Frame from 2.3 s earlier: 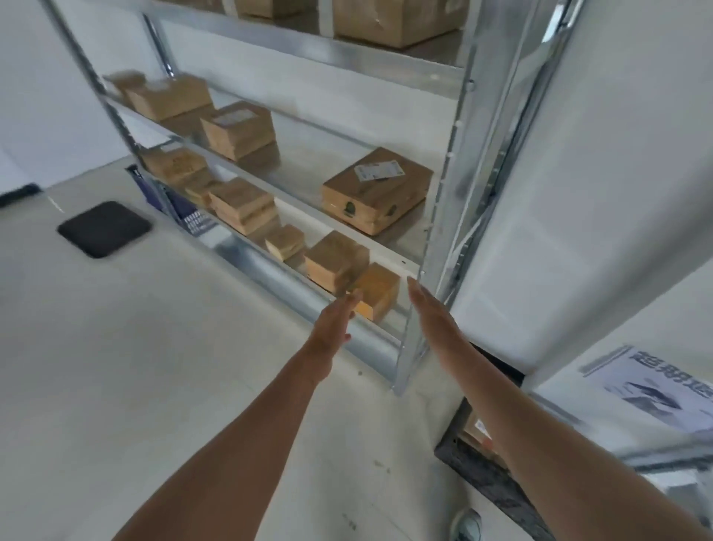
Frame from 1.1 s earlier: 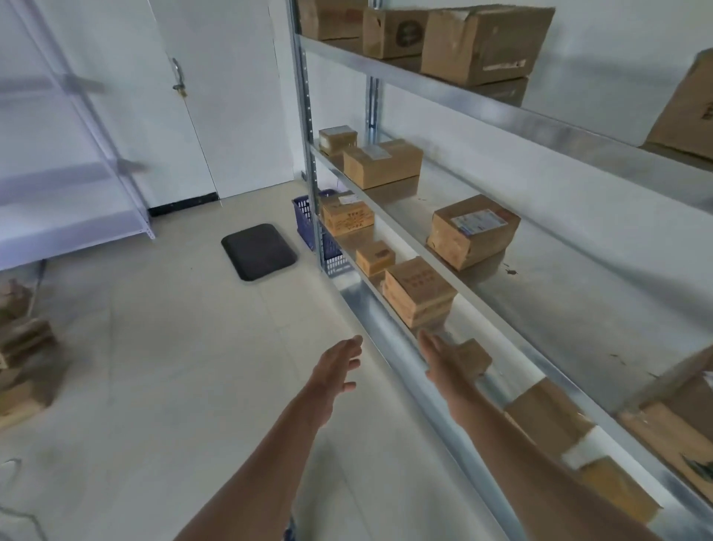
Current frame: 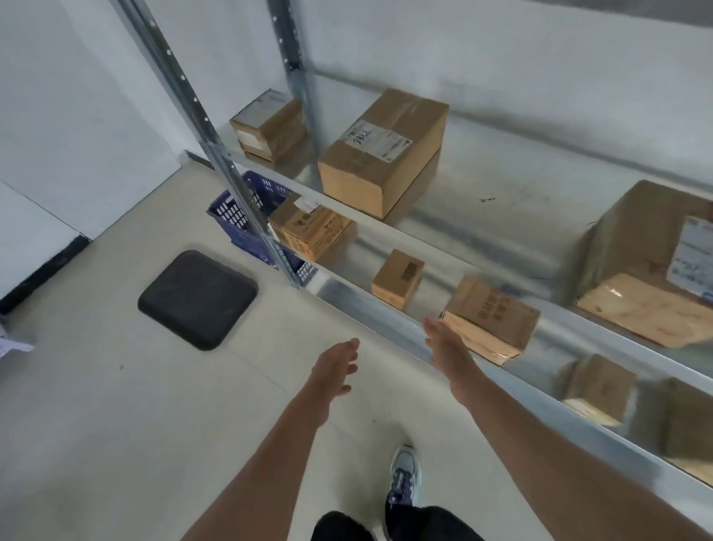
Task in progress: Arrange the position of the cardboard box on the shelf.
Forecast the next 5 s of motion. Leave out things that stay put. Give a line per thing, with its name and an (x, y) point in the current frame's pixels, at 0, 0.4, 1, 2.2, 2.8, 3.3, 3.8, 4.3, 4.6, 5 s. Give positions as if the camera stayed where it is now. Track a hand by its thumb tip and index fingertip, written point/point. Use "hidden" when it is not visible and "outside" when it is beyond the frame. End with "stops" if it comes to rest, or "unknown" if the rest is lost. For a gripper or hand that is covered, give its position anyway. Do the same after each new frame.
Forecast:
left hand: (357, 340)/(360, 348) (360, 269)/(368, 288) (378, 251)/(379, 264) (374, 236)/(388, 253) (373, 249)/(384, 265) (392, 242)/(397, 249) (457, 271)/(453, 274) (476, 274)/(475, 289) (477, 273)/(479, 293) (461, 262)/(475, 278)
right hand: (424, 318)/(420, 319) (415, 281)/(415, 286) (413, 266)/(412, 275) (433, 267)/(419, 271) (421, 276)/(401, 276) (434, 257)/(435, 263) (521, 296)/(507, 296) (549, 312)/(529, 315) (554, 307)/(528, 310) (560, 315)/(545, 307)

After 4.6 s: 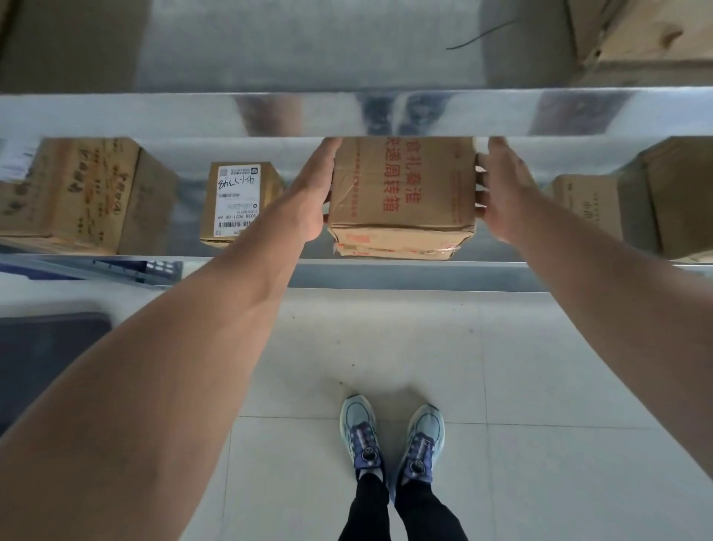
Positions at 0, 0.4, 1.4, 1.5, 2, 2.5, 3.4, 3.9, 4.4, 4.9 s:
medium cardboard box with red print: (402, 192) (408, 188) (411, 190) (415, 194) (400, 198) (400, 194) (357, 203) stops
left hand: (350, 136)/(372, 171) (311, 129)/(352, 146) (292, 143)/(348, 163) (287, 146)/(351, 169) (304, 165)/(345, 184) (313, 168)/(347, 187) (573, 170)/(553, 164) (613, 186)/(565, 206) (599, 169)/(608, 203) (590, 161)/(600, 184)
right hand: (494, 131)/(456, 159) (511, 139)/(481, 139) (550, 143)/(481, 168) (549, 142)/(479, 170) (514, 162)/(458, 186) (500, 174)/(452, 193) (702, 162)/(627, 179) (701, 182)/(637, 206) (676, 166)/(614, 197) (702, 168)/(626, 195)

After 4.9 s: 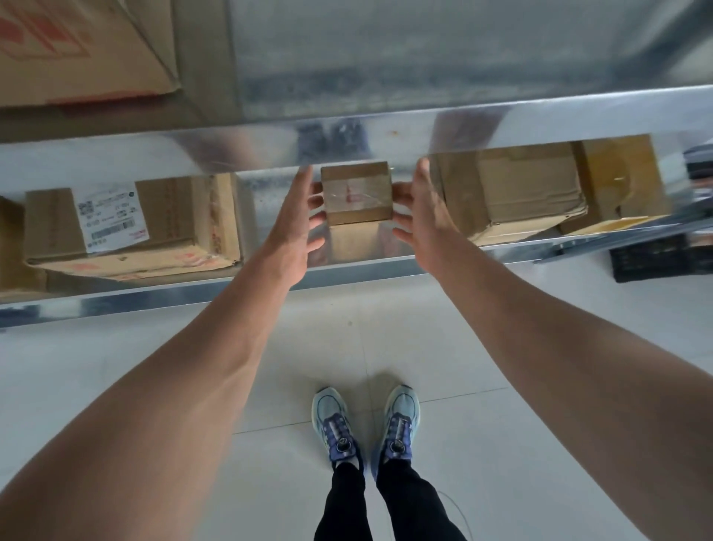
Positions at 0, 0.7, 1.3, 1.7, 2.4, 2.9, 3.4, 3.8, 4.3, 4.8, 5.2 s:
brown cardboard box labeled 7186: (513, 192) (513, 192) (513, 192) (513, 192) (484, 187) (478, 169) (491, 174) (486, 187) (479, 194) (502, 200) (584, 223)
left hand: (310, 165)/(337, 187) (302, 176)/(331, 195) (339, 168)/(359, 182) (479, 150)/(467, 154) (503, 143)/(513, 151) (481, 130)/(513, 134) (469, 137)/(483, 151) (501, 136)/(515, 171) (493, 165)/(531, 171) (532, 167)/(553, 170) (688, 231)/(705, 225)
right hand: (423, 161)/(379, 192) (414, 174)/(383, 197) (442, 145)/(423, 164) (620, 124)/(586, 139) (613, 117)/(578, 125) (640, 108)/(588, 125) (638, 118)/(595, 140) (649, 126)/(564, 163) (611, 156)/(544, 172) (688, 149)/(591, 167) outside

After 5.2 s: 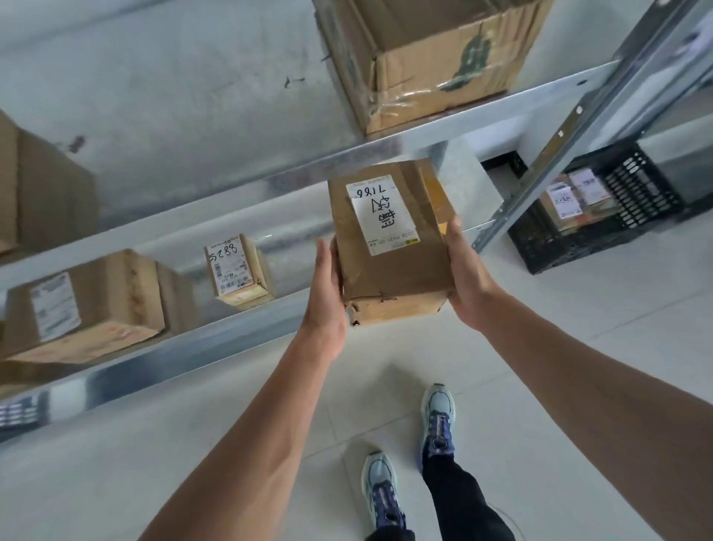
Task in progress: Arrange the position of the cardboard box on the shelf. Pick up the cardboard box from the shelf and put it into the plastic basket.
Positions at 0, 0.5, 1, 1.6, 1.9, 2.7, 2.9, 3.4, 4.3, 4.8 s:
brown cardboard box labeled 7186: (390, 240) (575, 269) outside outside outside (668, 157) (650, 169) (631, 176) (625, 181) (625, 181)
left hand: (324, 240)/(359, 232) (526, 263)/(557, 255) outside outside outside (678, 133)/(679, 152) (657, 146)/(650, 165) (647, 149)/(625, 175) (664, 117)/(639, 142) outside
right hand: (453, 210)/(417, 227) (712, 255)/(606, 261) outside outside outside outside/(695, 143) (697, 137)/(673, 154) (673, 140)/(649, 164) (703, 99)/(669, 123) outside

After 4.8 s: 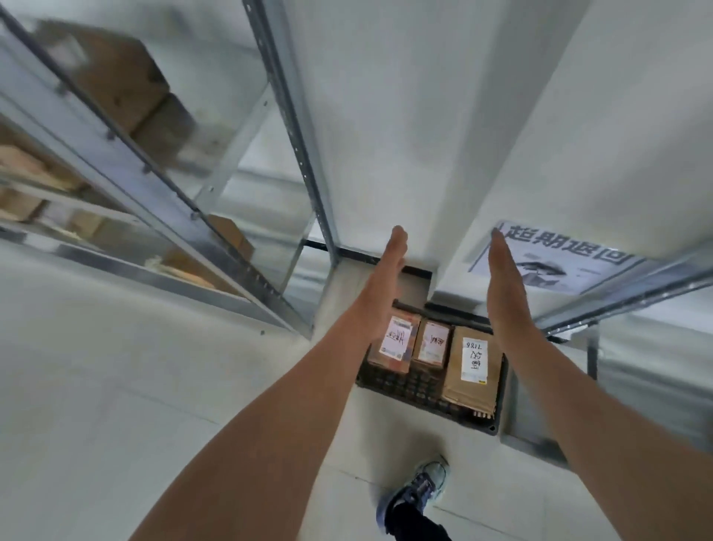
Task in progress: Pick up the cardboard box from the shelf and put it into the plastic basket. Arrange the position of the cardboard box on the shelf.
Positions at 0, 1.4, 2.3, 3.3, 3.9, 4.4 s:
small box with orange-yellow tape: (212, 251) (212, 251) (212, 251) (199, 239) (192, 243) (207, 248)
left hand: (402, 231)/(407, 235) (3, 259)/(66, 274) (148, 214)/(167, 230) (132, 213)/(167, 230) (124, 213)/(161, 236) (145, 222)/(173, 238)
right hand: (498, 240)/(495, 226) (82, 246)/(127, 241) (195, 226)/(212, 239) (199, 235)/(196, 244) (200, 232)/(188, 242) (209, 248)/(212, 251)

